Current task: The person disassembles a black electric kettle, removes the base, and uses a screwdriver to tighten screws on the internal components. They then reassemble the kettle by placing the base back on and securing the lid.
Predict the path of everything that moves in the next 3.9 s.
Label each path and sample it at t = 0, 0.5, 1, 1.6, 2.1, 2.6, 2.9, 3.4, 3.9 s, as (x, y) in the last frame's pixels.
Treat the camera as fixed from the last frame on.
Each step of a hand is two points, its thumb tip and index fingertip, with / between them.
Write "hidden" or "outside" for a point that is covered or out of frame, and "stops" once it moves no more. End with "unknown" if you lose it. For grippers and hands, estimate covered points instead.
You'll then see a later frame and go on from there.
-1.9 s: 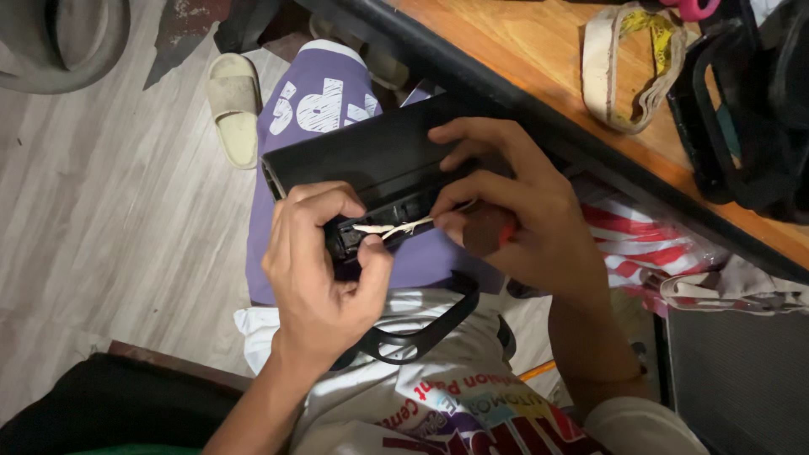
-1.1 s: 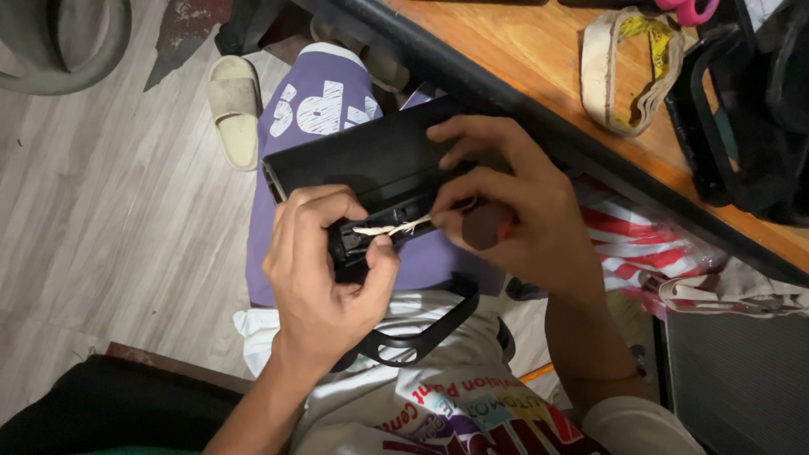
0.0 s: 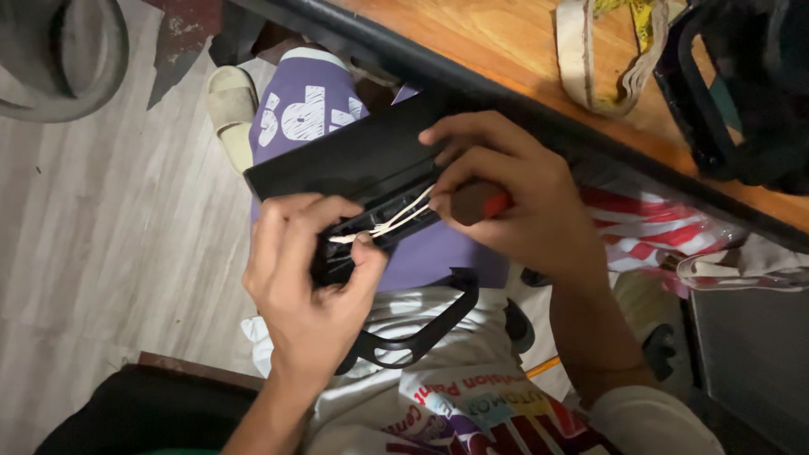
black electric kettle body: (367, 174) (365, 175) (367, 175) (389, 170) (392, 168) (383, 171) (382, 171) (385, 176) (383, 186)
red-handled screwdriver: (480, 202) (467, 195) (486, 190) (477, 182) (486, 184) (517, 172) (505, 177) (515, 174) (518, 144)
left hand: (359, 238)/(347, 209) (361, 238)/(345, 209) (377, 248)/(341, 192) (388, 246)/(381, 201) (395, 243)/(393, 207) (375, 245)/(384, 211) (374, 253)/(384, 202) (343, 213)/(360, 186) (303, 245)/(319, 193)
right hand: (430, 204)/(446, 187) (420, 196)/(446, 182) (432, 202)/(453, 189) (435, 202)/(465, 187) (435, 201)/(461, 183) (447, 192)/(452, 171) (437, 187)/(447, 167) (452, 196)/(454, 176) (459, 176)/(470, 152)

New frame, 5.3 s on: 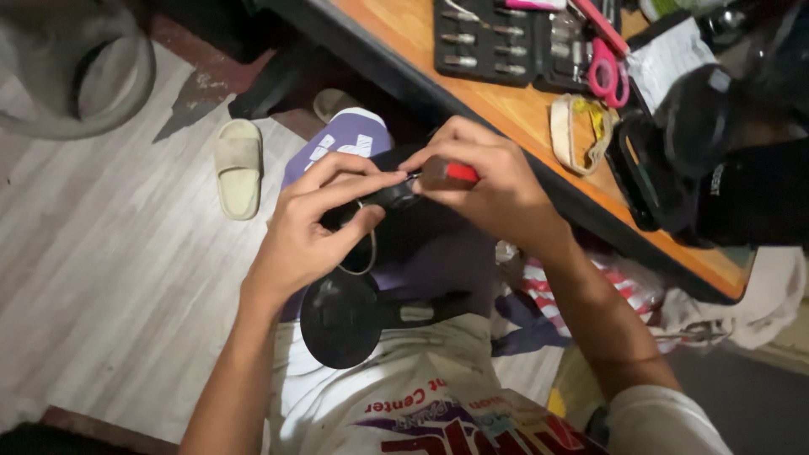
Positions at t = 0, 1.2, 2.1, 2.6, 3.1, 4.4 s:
black electric kettle body: (402, 215) (376, 198) (403, 203) (410, 201) (396, 206) (456, 209)
red-handled screwdriver: (449, 173) (424, 171) (454, 178) (460, 174) (438, 160) (550, 189)
left hand: (377, 217)/(398, 176) (355, 186)/(361, 179) (383, 206)/(370, 188) (378, 198)/(368, 186) (388, 213)/(373, 164) (480, 205)/(469, 167)
right hand: (413, 193)/(402, 163) (407, 193)/(382, 170) (427, 208)/(409, 167) (425, 195)/(413, 160) (403, 176)/(396, 155) (513, 171)/(513, 159)

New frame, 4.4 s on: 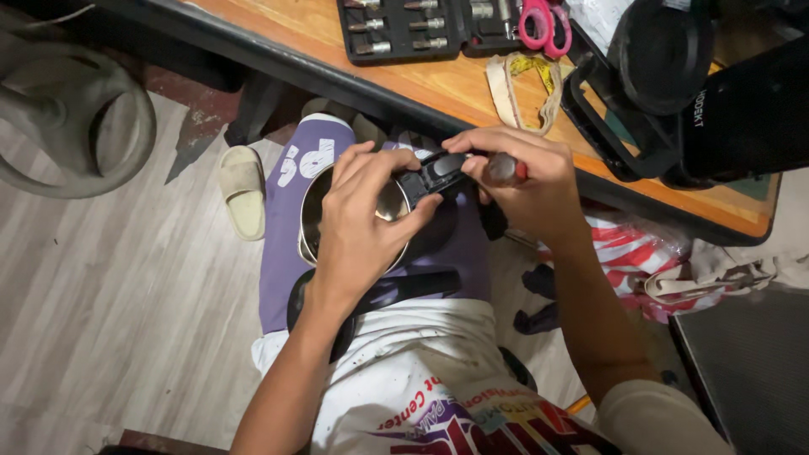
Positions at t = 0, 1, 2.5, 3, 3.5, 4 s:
black electric kettle body: (411, 209) (404, 210) (347, 240) (343, 232) (360, 234) (370, 223)
red-handled screwdriver: (504, 169) (505, 163) (417, 215) (331, 338) (329, 345) (484, 303)
black kettle lid with handle: (377, 293) (377, 293) (377, 293) (254, 295) (287, 329) (361, 318)
left hand: (436, 200)/(411, 165) (437, 203)/(396, 160) (308, 244)/(322, 229) (318, 236)/(329, 223) (330, 216)/(334, 184) (325, 211)/(345, 206)
right hand: (463, 159)/(459, 146) (458, 162)/(453, 149) (391, 237)/(374, 198) (371, 332)/(338, 301) (362, 341)/(330, 306) (476, 317)/(457, 280)

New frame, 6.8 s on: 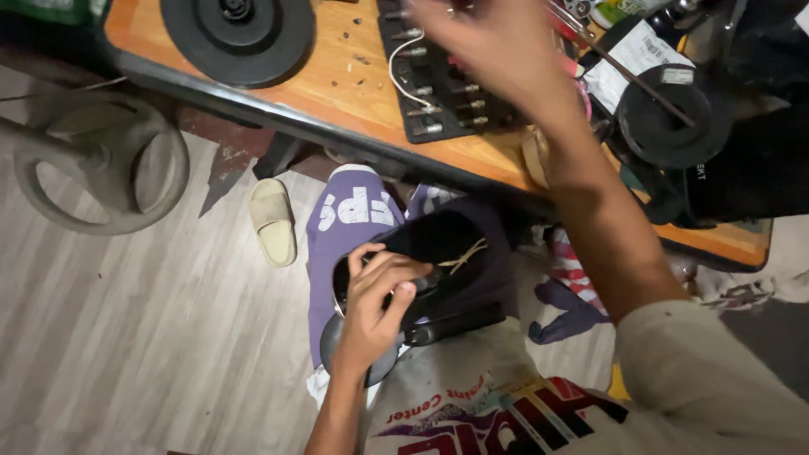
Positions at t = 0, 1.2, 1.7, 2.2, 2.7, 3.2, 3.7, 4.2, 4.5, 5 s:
black electric kettle body: (430, 259) (457, 271) (454, 275) (452, 275) (452, 275) stops
left hand: (415, 281)/(420, 277) (450, 287)/(441, 264) (456, 290)/(449, 269) (457, 289)/(448, 266) (459, 288)/(453, 270) (465, 285)/(467, 277) stops
right hand: (424, 9)/(430, 1) (483, 272)/(485, 262) (489, 279)/(485, 271) (489, 276)/(484, 267) (486, 274)/(489, 266) (490, 275)/(494, 265) stops

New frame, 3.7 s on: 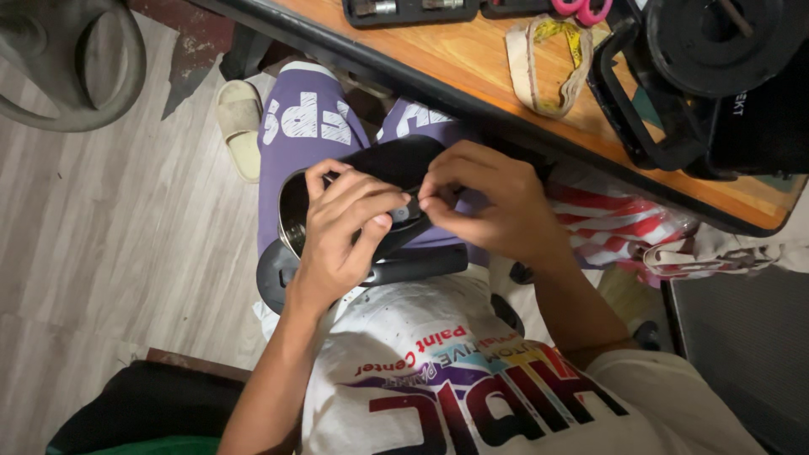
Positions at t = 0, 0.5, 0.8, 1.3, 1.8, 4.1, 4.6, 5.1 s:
black electric kettle body: (382, 198) (383, 198) (386, 196) (387, 197) (389, 197) (395, 200) (393, 212) (394, 215)
red-handled screwdriver: (736, 16) (736, 16) (736, 16) (736, 16) (736, 16) hidden (609, 97) (562, 103)
left hand: (392, 213)/(399, 204) (389, 212)/(400, 202) (391, 210)/(403, 200) (394, 209)/(401, 202) (395, 212)/(399, 200) (378, 204)/(380, 191) (381, 203)/(383, 189) (384, 201)/(386, 186)

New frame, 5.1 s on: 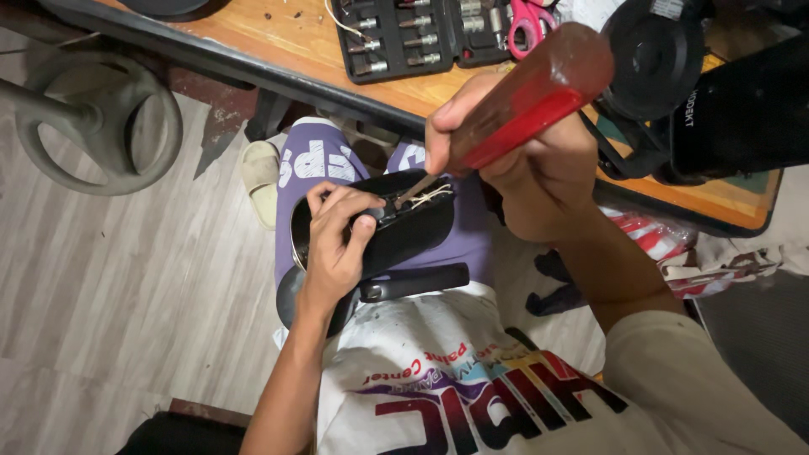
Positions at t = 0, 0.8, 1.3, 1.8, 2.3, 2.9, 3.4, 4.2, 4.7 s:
red-handled screwdriver: (512, 114) (504, 119) (503, 117) (501, 119) (471, 136) (435, 107) (412, 143) (418, 116) (418, 126)
right hand: (499, 163)/(447, 111) (490, 176)/(443, 124) (488, 175)/(452, 129) (491, 178)/(457, 128) (452, 207)/(476, 97) (408, 173)/(461, 60) (432, 132)/(408, 103) (412, 127)/(394, 66) (385, 109)/(386, 72)

